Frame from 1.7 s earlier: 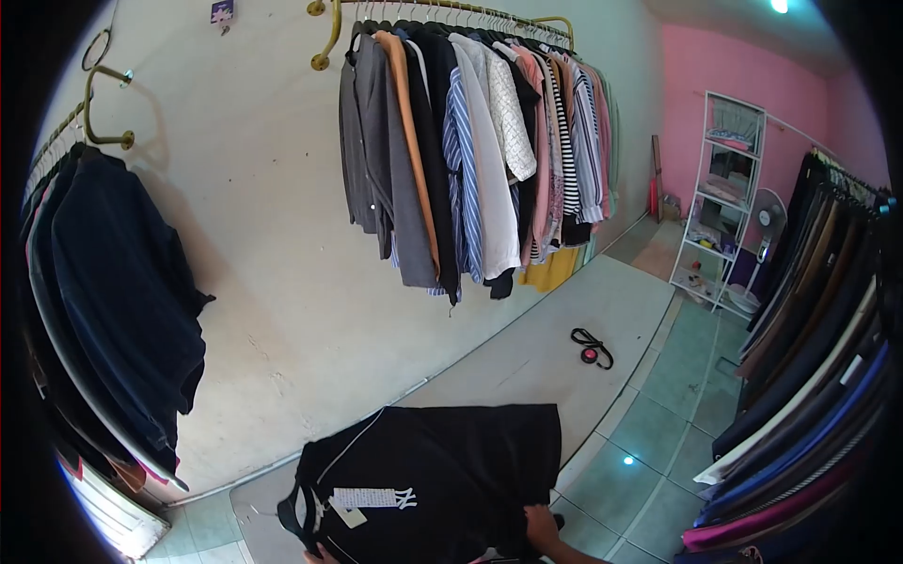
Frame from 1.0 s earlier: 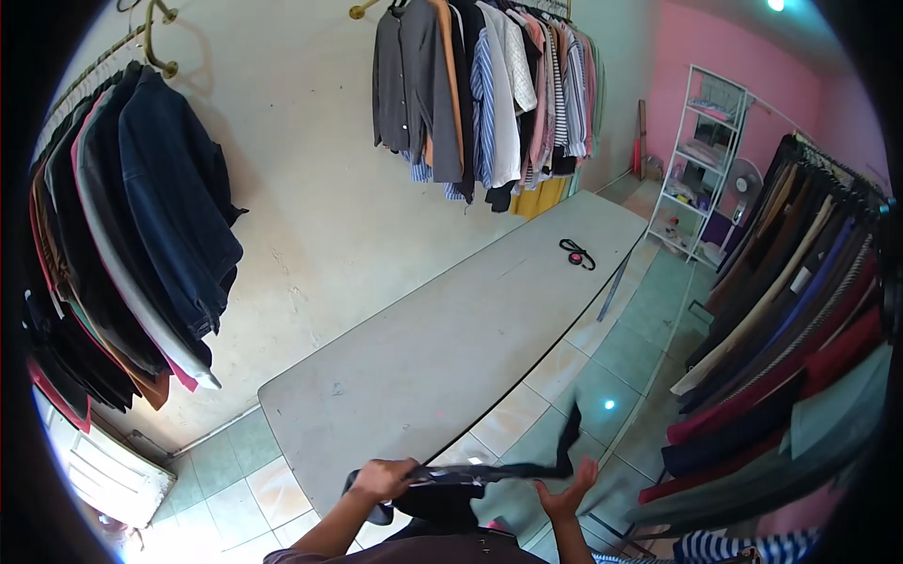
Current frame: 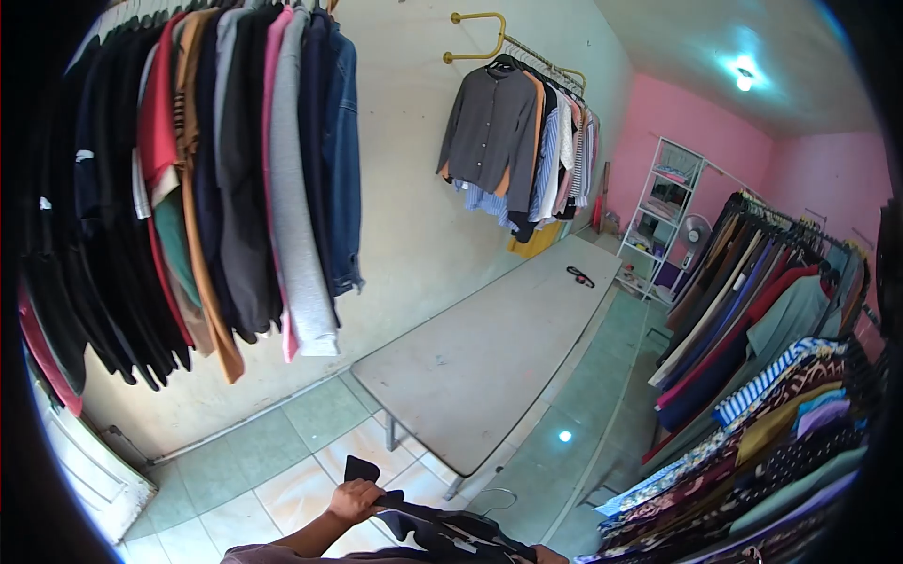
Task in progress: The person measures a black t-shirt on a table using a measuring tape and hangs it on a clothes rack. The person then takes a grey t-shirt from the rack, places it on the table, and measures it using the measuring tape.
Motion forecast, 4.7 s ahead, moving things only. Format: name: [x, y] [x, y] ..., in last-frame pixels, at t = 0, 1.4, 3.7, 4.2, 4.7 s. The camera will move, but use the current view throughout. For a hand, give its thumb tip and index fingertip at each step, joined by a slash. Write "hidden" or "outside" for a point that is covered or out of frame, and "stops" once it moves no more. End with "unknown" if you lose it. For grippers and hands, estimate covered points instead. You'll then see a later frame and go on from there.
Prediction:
black t-shirt with white piping on a hanger: [449, 536] [128, 422] hidden [46, 256] [46, 256]
left hand: [387, 508]/[383, 494] [57, 370]/[56, 348] unknown

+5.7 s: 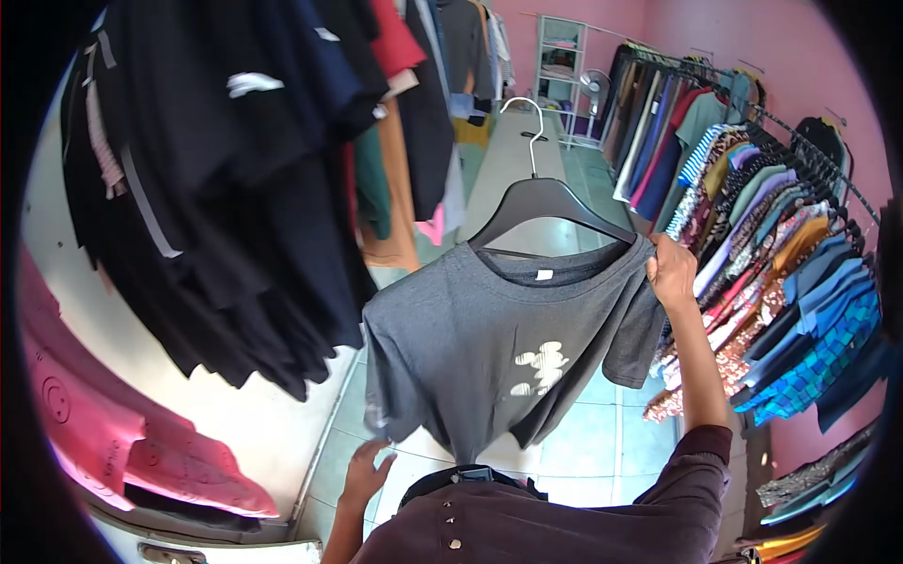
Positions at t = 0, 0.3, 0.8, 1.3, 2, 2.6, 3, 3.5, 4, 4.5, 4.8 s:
grey Mickey Mouse t-shirt on a hanger: [505, 350] [583, 325] [613, 292] [641, 231] [626, 192] [596, 179] [578, 172] [538, 169] [522, 183] stops
left hand: [394, 458]/[387, 444] [517, 297]/[496, 267] [584, 222]/[573, 213] [552, 196]/[549, 201] [554, 168]/[556, 172] [549, 176]/[547, 179] [544, 184]/[543, 187] [531, 177]/[528, 182] [547, 181]/[536, 182] stops
right hand: [641, 252]/[651, 241] [685, 266]/[691, 258] [680, 232]/[687, 222] [698, 179]/[705, 175] [668, 152]/[672, 149] [631, 140]/[633, 137] [605, 131]/[606, 129] [522, 126]/[521, 122] [490, 152]/[486, 148] [519, 151]/[516, 148] [515, 142]/[517, 145]

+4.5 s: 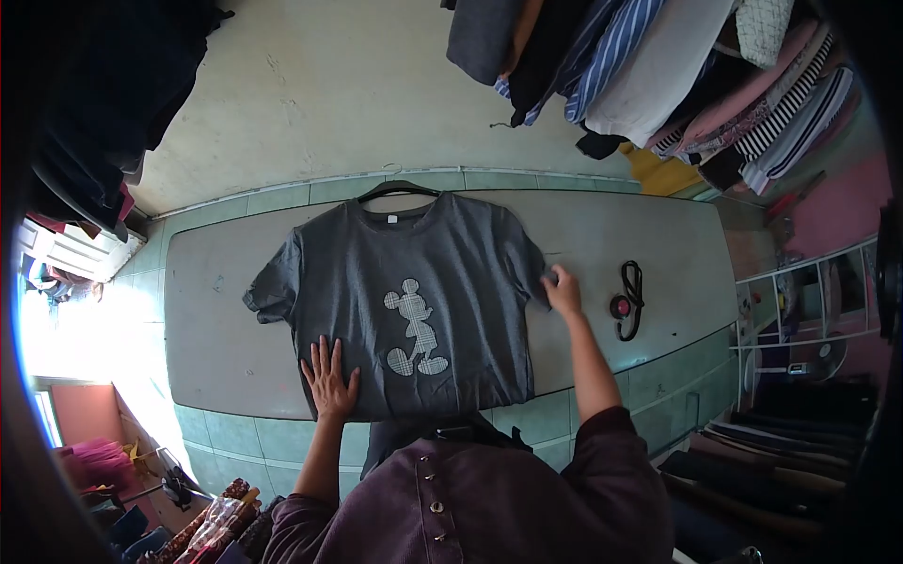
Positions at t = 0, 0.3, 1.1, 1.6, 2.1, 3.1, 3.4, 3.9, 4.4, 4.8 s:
grey Mickey Mouse t-shirt on a hanger: [409, 307] [412, 308] [412, 308] [411, 311] [412, 313] [415, 317] [415, 317] [414, 319] [408, 323] [416, 326]
left hand: [356, 371]/[335, 341] [355, 371]/[335, 342] [343, 375]/[328, 352] [317, 415]/[312, 415] [316, 406]/[309, 407] [328, 369]/[306, 347] [309, 338]/[291, 317] [265, 295]/[251, 296] [253, 293]/[249, 293] [249, 293]/[246, 292]
right hand: [545, 275]/[557, 266] [572, 257]/[578, 264] [574, 278]/[590, 266] [524, 395]/[531, 393] [531, 385]/[540, 377] [490, 330]/[494, 318] [416, 257]/[418, 228] [420, 259]/[403, 249] [419, 263]/[405, 246] [537, 292]/[555, 269]

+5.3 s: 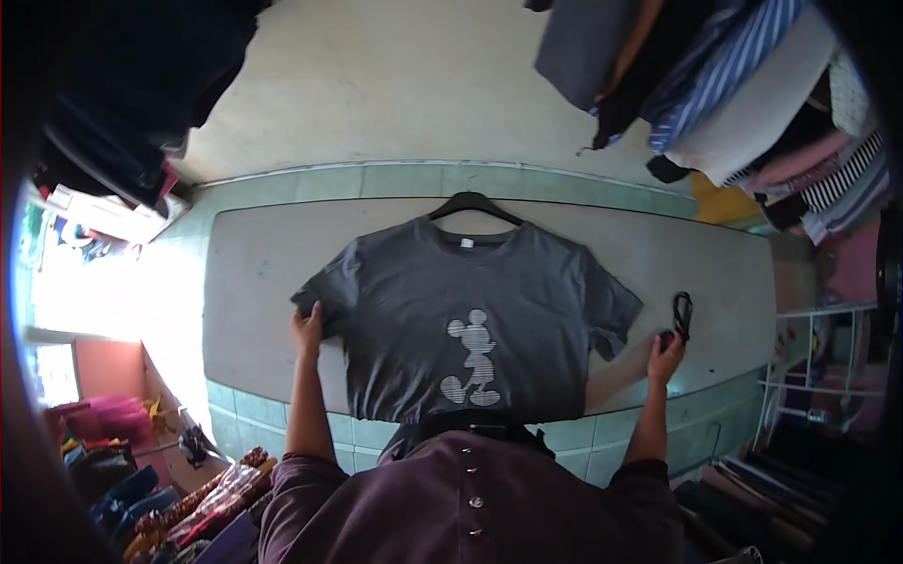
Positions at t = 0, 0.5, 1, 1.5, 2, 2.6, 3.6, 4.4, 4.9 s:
pink and black retractable measuring tape with strap: [666, 340] [785, 422] [551, 390] [440, 356] [477, 321] [569, 281] [598, 268] [616, 366] [612, 391]
left hand: [315, 299]/[311, 308] [312, 307]/[310, 318] [326, 322]/[304, 299] [426, 358]/[430, 355] [366, 293]/[366, 293] [357, 243]/[351, 246] [345, 242]/[352, 244] [425, 344]/[395, 308] unknown
right hand: [659, 337]/[677, 332] [795, 428]/[796, 399] [560, 373]/[541, 375] [421, 362]/[430, 352] [468, 324]/[469, 319] [559, 283]/[559, 278] [585, 268]/[606, 238] [611, 369]/[623, 343] [609, 398]/[613, 372]

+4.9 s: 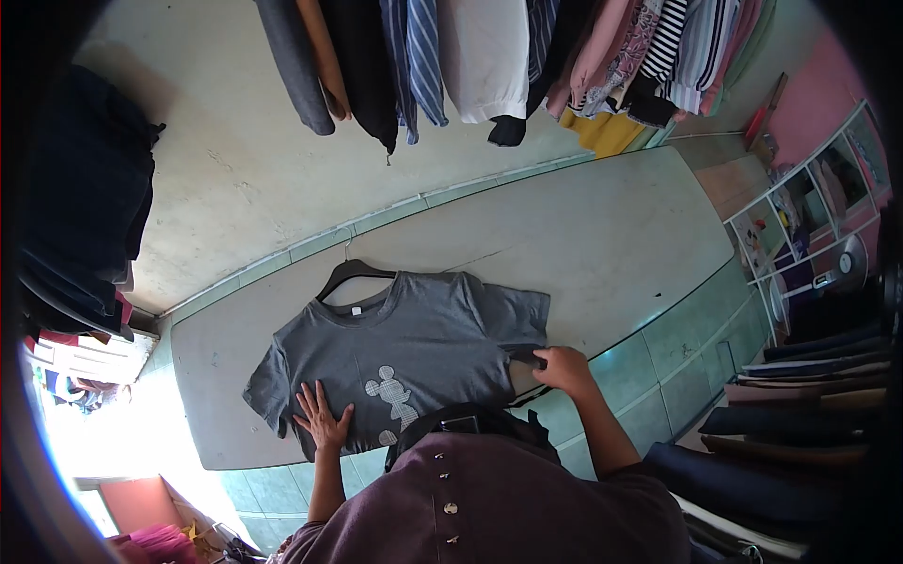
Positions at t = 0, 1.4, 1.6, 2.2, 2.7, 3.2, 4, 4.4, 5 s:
pink and black retractable measuring tape with strap: [542, 364] [477, 312] [475, 312] [458, 304] [476, 273] [476, 274] [637, 310] [543, 366] [510, 343]
right hand: [540, 371]/[535, 344] [458, 317]/[472, 311] [458, 317]/[471, 311] [444, 302]/[454, 299] [462, 277]/[472, 274] [467, 279]/[474, 273] [616, 302]/[624, 295] [531, 366]/[535, 346] [506, 341]/[509, 332]

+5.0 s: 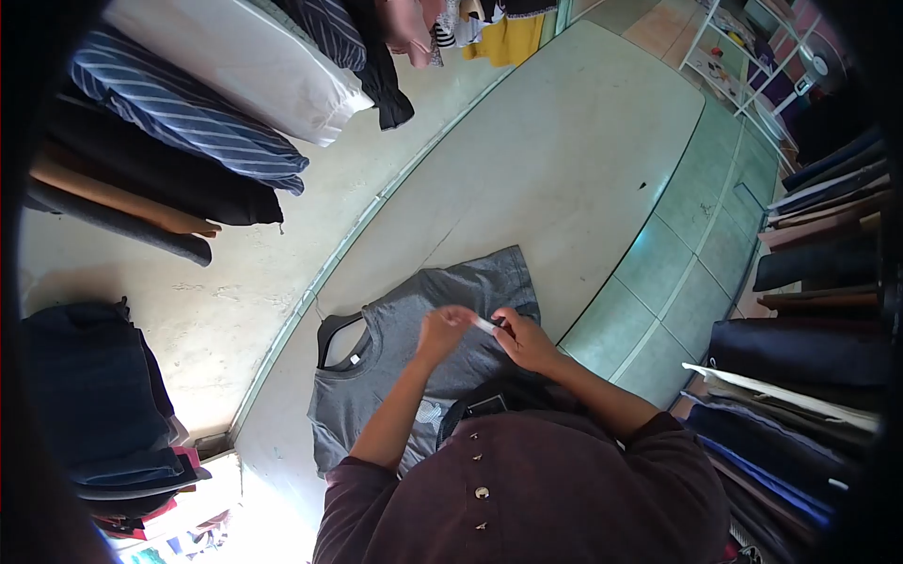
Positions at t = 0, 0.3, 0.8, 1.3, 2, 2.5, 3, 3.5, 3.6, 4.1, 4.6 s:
pink and black retractable measuring tape with strap: [504, 329] [530, 341] [536, 345] [504, 252] [533, 238] [541, 252] [551, 329] [548, 353] [548, 353] [555, 344] [514, 319]
left hand: [469, 316]/[469, 316] [417, 272]/[414, 272] [418, 272]/[413, 272] [424, 274]/[417, 276] [419, 277]/[416, 280] [433, 259]/[429, 258] [509, 248]/[510, 246] [505, 243]/[504, 240] [505, 243]/[504, 240] [459, 280]/[448, 259] [373, 440]/[339, 445]
right hand: [496, 333]/[497, 318] [522, 340]/[515, 323] [524, 347]/[521, 332] [498, 258]/[500, 255] [530, 240]/[530, 239] [528, 255]/[530, 246] [539, 326]/[542, 308] [535, 352]/[543, 331] [535, 352]/[543, 332] [536, 344]/[555, 310] [508, 328]/[499, 298]

